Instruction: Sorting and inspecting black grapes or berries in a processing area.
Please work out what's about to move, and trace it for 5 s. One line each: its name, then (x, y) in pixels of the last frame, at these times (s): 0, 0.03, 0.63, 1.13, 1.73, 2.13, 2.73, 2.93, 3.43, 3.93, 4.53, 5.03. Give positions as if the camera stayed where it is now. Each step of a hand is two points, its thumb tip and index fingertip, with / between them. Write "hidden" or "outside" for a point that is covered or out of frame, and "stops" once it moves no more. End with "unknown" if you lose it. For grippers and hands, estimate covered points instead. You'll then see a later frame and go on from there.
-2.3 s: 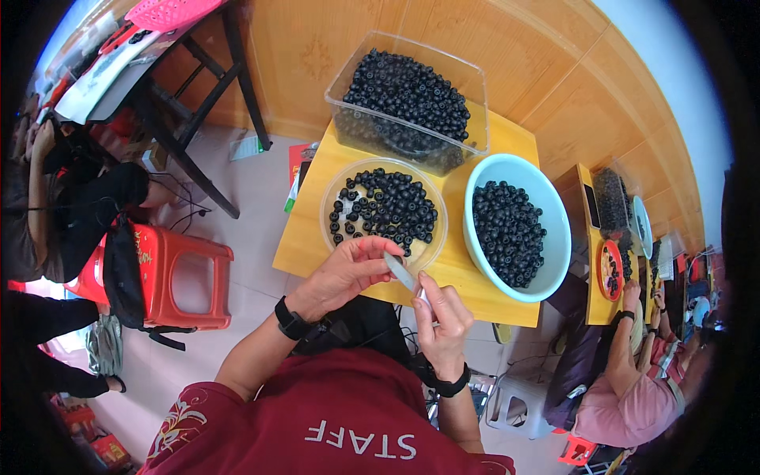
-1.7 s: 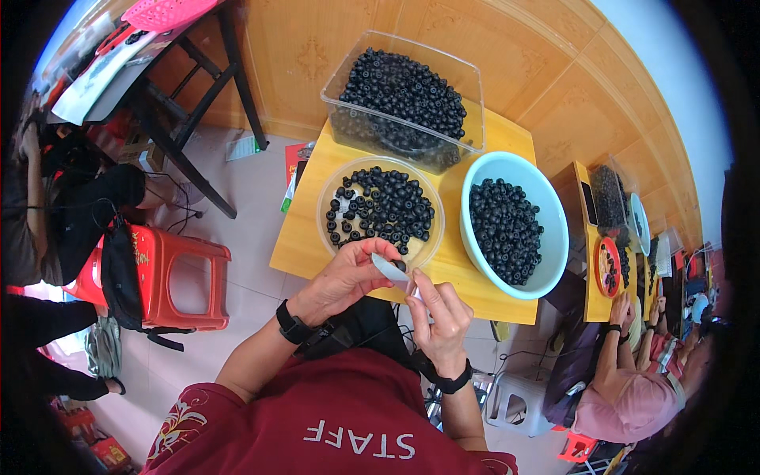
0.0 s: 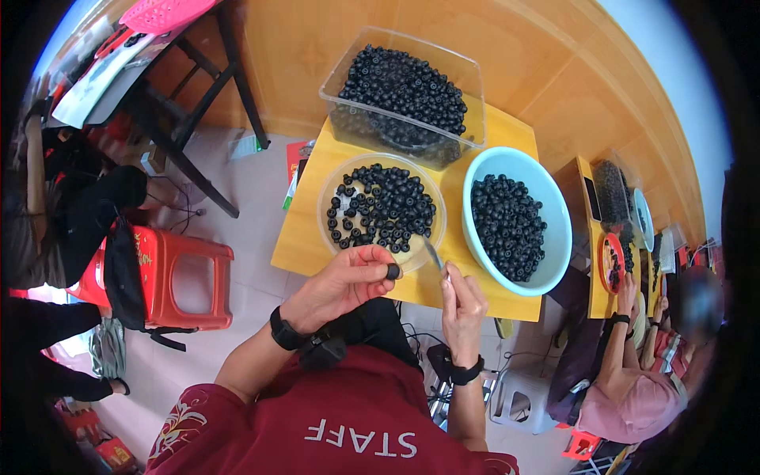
small steel knife: (438, 262) (436, 261) (498, 282) (469, 273) (445, 274) (434, 272) (433, 269) (405, 280) (401, 280) (400, 278) (434, 265) (496, 287)
round black berry: (392, 272) (391, 270) (493, 230) hidden hidden hidden hidden hidden hidden hidden hidden hidden
round black berry: hidden hidden hidden (378, 256) (378, 256) (386, 252) (408, 259) (407, 264) (392, 270) (385, 269) (384, 258) (492, 246)
left hand: (382, 271)/(389, 265) (383, 269)/(389, 263) (481, 227)/(482, 216) (353, 236)/(356, 230) (368, 253)/(372, 246) (366, 255)/(374, 246) (390, 259)/(399, 252) (390, 260)/(403, 254) (387, 264)/(398, 255) (383, 265)/(393, 258) (381, 258)/(389, 244) (470, 232)/(474, 219)
right hand: (448, 282)/(451, 265) (447, 283)/(450, 267) (491, 311)/(498, 293) (469, 299)/(472, 283) (448, 297)/(453, 282) (439, 297)/(444, 282) (438, 294)/(444, 274) (415, 301)/(424, 276) (409, 299)/(419, 274) (411, 295)/(418, 271) (445, 287)/(447, 271) (493, 317)/(498, 300)

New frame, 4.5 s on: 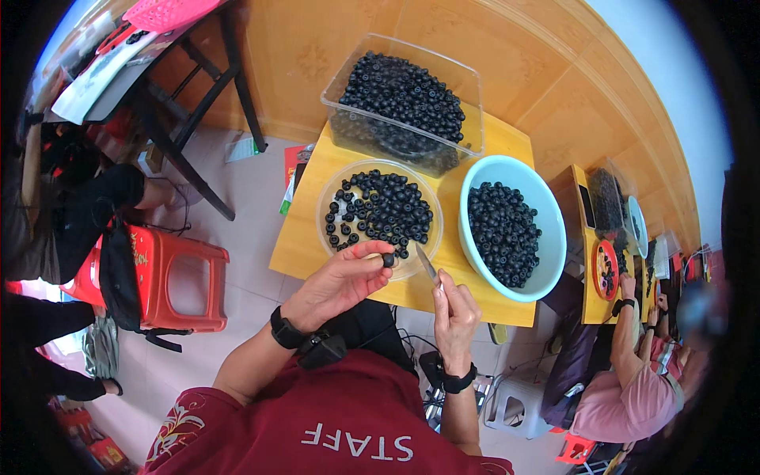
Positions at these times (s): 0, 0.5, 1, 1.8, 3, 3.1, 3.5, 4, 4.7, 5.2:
small steel knife: (430, 268) (491, 290) (483, 289) (455, 285) (383, 277) (383, 277) (403, 260) (429, 273) (476, 295) (461, 292)
round black berry: (387, 260) (488, 250) hidden hidden hidden hidden hidden hidden hidden hidden
round black berry: (403, 253) (403, 253) (403, 253) (407, 256) (378, 264) (379, 264) (367, 276) (378, 259) hidden hidden
left hand: (378, 261)/(386, 248) (466, 237)/(469, 224) (385, 236)/(389, 234) (397, 259)/(399, 251) (366, 263)/(372, 257) (366, 263)/(371, 257) (357, 269)/(362, 264) (374, 261)/(380, 250) (410, 250)/(411, 240) (404, 255)/(406, 251)
right hand: (440, 291)/(442, 275) (488, 320)/(493, 303) (480, 313)/(485, 297) (459, 310)/(463, 294) (393, 295)/(397, 272) (393, 295)/(397, 272) (410, 281)/(412, 263) (440, 296)/(442, 282) (478, 318)/(483, 302) (465, 317)/(470, 301)

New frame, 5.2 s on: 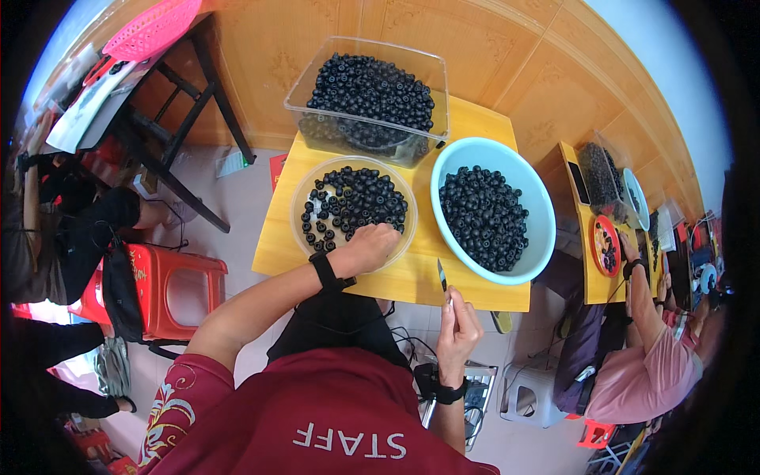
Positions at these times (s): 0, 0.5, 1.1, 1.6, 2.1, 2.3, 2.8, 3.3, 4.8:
small steel knife: (443, 280) (418, 269) (356, 274) (358, 273) (353, 272) (391, 245) (350, 272) (351, 272) (413, 267)
round black berry: (375, 247) (363, 246) (351, 258) (351, 260) (345, 259) (334, 272) (343, 256) (343, 258) hidden
left hand: (387, 249)/(389, 244) (362, 249)/(363, 242) (339, 260)/(350, 248) (338, 261)/(346, 250) (333, 260)/(339, 252) (327, 268)/(333, 260) (329, 257)/(333, 247) (330, 259)/(335, 250) (341, 256)/(342, 253)
right hand: (450, 306)/(454, 289) (428, 294)/(431, 276) (369, 291)/(370, 267) (369, 290)/(371, 267) (366, 289)/(367, 264) (398, 266)/(399, 248) (365, 291)/(366, 266) (368, 289)/(368, 265) (421, 290)/(425, 272)

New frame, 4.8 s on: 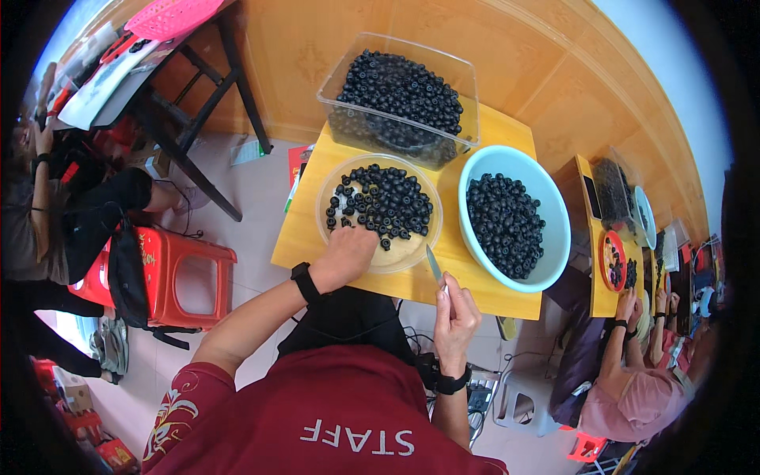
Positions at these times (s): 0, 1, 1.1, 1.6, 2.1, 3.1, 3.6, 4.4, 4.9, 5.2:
small steel knife: (436, 268) (388, 270) (383, 270) (379, 268) (376, 266) (508, 268) (458, 268) (403, 263) (380, 273) (381, 272)
left hand: (362, 253)/(363, 250) (369, 250)/(382, 242) (366, 251)/(379, 243) (360, 252)/(369, 245) (356, 252)/(361, 245) (454, 218)/(460, 207) (382, 249)/(388, 244) (365, 250)/(371, 241) (360, 252)/(371, 245) (359, 255)/(368, 245)
right hand: (442, 292)/(447, 275) (397, 290)/(403, 267) (393, 289)/(398, 266) (391, 289)/(395, 263) (389, 284)/(391, 260) (506, 298)/(512, 278) (464, 290)/(467, 272) (412, 286)/(416, 265) (389, 290)/(394, 265) (390, 289)/(395, 263)

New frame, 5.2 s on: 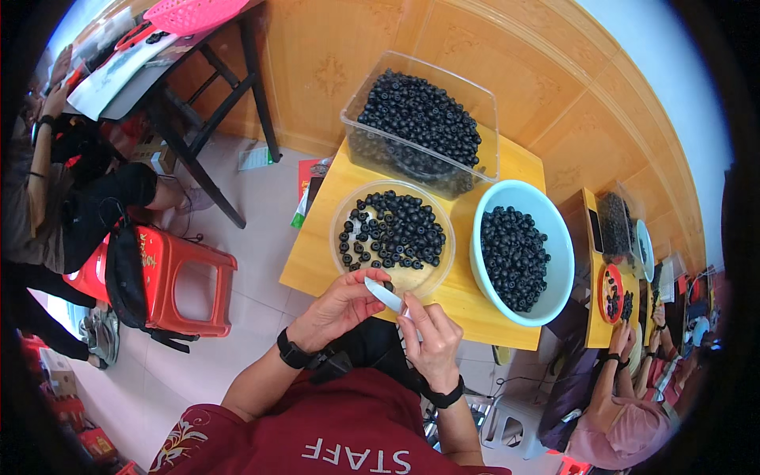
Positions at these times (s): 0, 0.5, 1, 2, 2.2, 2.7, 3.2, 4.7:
small steel knife: (393, 302) (432, 281) (516, 283) (582, 175) (581, 169) (563, 186) (548, 198) (541, 230)
round black berry: (387, 286) (378, 302) (474, 267) hidden hidden hidden hidden hidden
left hand: (373, 285)/(383, 275) (370, 296)/(379, 289) (464, 266)/(467, 259) outside outside outside (500, 445)/(502, 436) outside
right hand: (400, 318)/(408, 295) (434, 298)/(439, 280) (516, 313)/(520, 296) (588, 202)/(584, 185) (583, 198)/(577, 182) (568, 206)/(562, 191) (552, 223)/(545, 206) (544, 260)/(540, 242)

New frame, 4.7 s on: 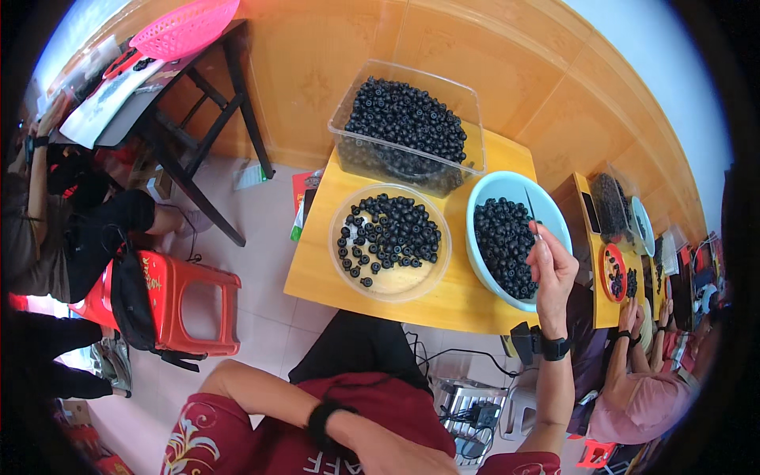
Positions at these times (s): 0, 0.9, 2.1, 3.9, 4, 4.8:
small steel knife: (533, 216) (495, 279) (438, 285) (395, 295) (395, 295) (399, 286)
round black berry: hidden hidden (382, 274) (391, 282) (391, 282) (382, 290)
left hand: outside (375, 265)/(392, 254) (378, 278)/(386, 263) (378, 282)/(383, 272) (378, 282)/(383, 273) (374, 287)/(379, 280)
right hand: (539, 245)/(533, 228) (496, 300)/(488, 285) (439, 302)/(439, 285) (407, 312)/(411, 287) (408, 313)/(411, 287) (414, 304)/(416, 284)

